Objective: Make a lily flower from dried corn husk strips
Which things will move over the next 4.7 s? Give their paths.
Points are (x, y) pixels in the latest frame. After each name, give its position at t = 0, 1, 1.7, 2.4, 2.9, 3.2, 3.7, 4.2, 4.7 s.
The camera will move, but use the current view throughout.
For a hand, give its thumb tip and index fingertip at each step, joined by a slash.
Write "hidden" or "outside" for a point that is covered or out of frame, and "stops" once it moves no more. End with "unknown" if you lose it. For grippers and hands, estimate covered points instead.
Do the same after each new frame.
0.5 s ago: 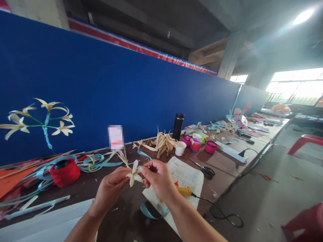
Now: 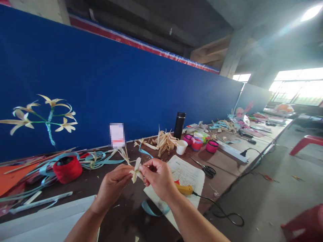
yellow hot glue gun: (182, 189) (182, 189) (182, 189) (169, 187) (177, 186) (168, 182) (167, 177) (164, 177) (163, 178)
right hand: (140, 166)/(142, 171) (141, 162)/(139, 167) (163, 167)/(160, 167) (185, 194)/(175, 180) (171, 199)/(168, 194) (164, 196)/(161, 194) (165, 192)/(161, 191) (160, 191)/(159, 193) (160, 192)/(159, 192)

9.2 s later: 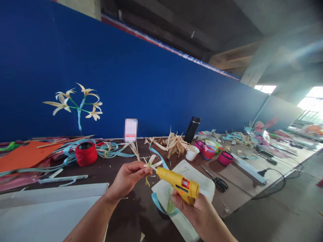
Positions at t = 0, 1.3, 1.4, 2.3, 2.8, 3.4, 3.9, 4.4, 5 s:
yellow hot glue gun: (180, 184) (174, 182) (173, 183) (186, 197) stops
left hand: (150, 169)/(152, 174) (147, 166)/(148, 171) (148, 166)/(147, 173) (147, 166)/(146, 170) (145, 168)/(147, 165) (144, 167)/(147, 165) (145, 167)/(146, 165) (142, 166)/(145, 164) (143, 164)/(145, 163)
right hand: (174, 195)/(173, 197) (181, 192)/(178, 183) (181, 194)/(177, 184) (155, 171)/(149, 165) (156, 171)/(148, 168) (156, 170)/(149, 170) (152, 167)/(150, 166) (149, 167)/(149, 166) (149, 166)/(148, 163)

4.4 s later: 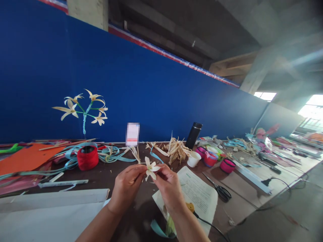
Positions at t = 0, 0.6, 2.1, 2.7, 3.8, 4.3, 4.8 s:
corn husk lily flower: (150, 169) (150, 167) (152, 164) (153, 167) (160, 166) (157, 172) (157, 170)
left hand: (144, 172)/(147, 170) (146, 170)/(147, 169) (148, 173)/(150, 170) (148, 173)/(150, 172) (148, 167)/(142, 158) (151, 169)/(145, 161) (150, 169)/(145, 161)
right hand: (151, 173)/(151, 172) (151, 172)/(150, 169) (152, 169)/(152, 167) (151, 172)/(153, 172) (159, 170)/(160, 170) (159, 177)/(157, 174) (157, 175)/(156, 174)

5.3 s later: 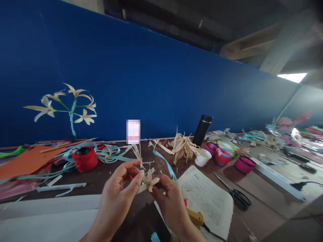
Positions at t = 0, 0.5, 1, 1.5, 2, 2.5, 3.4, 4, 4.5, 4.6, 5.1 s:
corn husk lily flower: (149, 182) (149, 183) (150, 183) (150, 182) (150, 182) (150, 181) (158, 173) (155, 173) (157, 178) stops
left hand: (142, 173)/(139, 162) (141, 171)/(139, 163) (141, 171)/(139, 164) (145, 174)/(144, 165) (145, 176)/(144, 166) (144, 175)/(144, 167) (154, 183)/(157, 180) (149, 181)/(151, 178) (150, 183)/(152, 182) (150, 183)/(153, 182) (151, 185)/(154, 185)
right hand: (150, 187)/(151, 189) (151, 187)/(151, 188) (151, 187)/(151, 188) (149, 187)/(150, 188) (149, 187)/(150, 188) (149, 187)/(150, 188) (157, 179)/(156, 179) (159, 179)/(158, 169) (165, 174)/(164, 167) (165, 174)/(164, 167) (168, 171)/(162, 167)

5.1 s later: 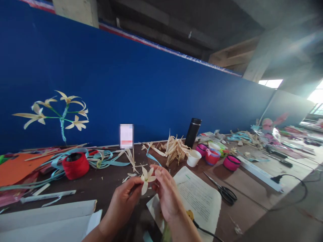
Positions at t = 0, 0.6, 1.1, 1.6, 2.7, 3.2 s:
corn husk lily flower: (147, 179) (153, 191) (149, 185) (148, 190) (146, 180) (113, 158)
left hand: (142, 186)/(145, 187) (146, 194)/(151, 196) (148, 191)/(149, 194) (149, 196)/(150, 199) (145, 188)/(147, 190) (119, 166)/(118, 165)
right hand: (157, 171)/(153, 168) (154, 177)/(152, 171) (160, 172)/(159, 170) (153, 190)/(149, 178) (167, 174)/(159, 160) (171, 168)/(168, 161)

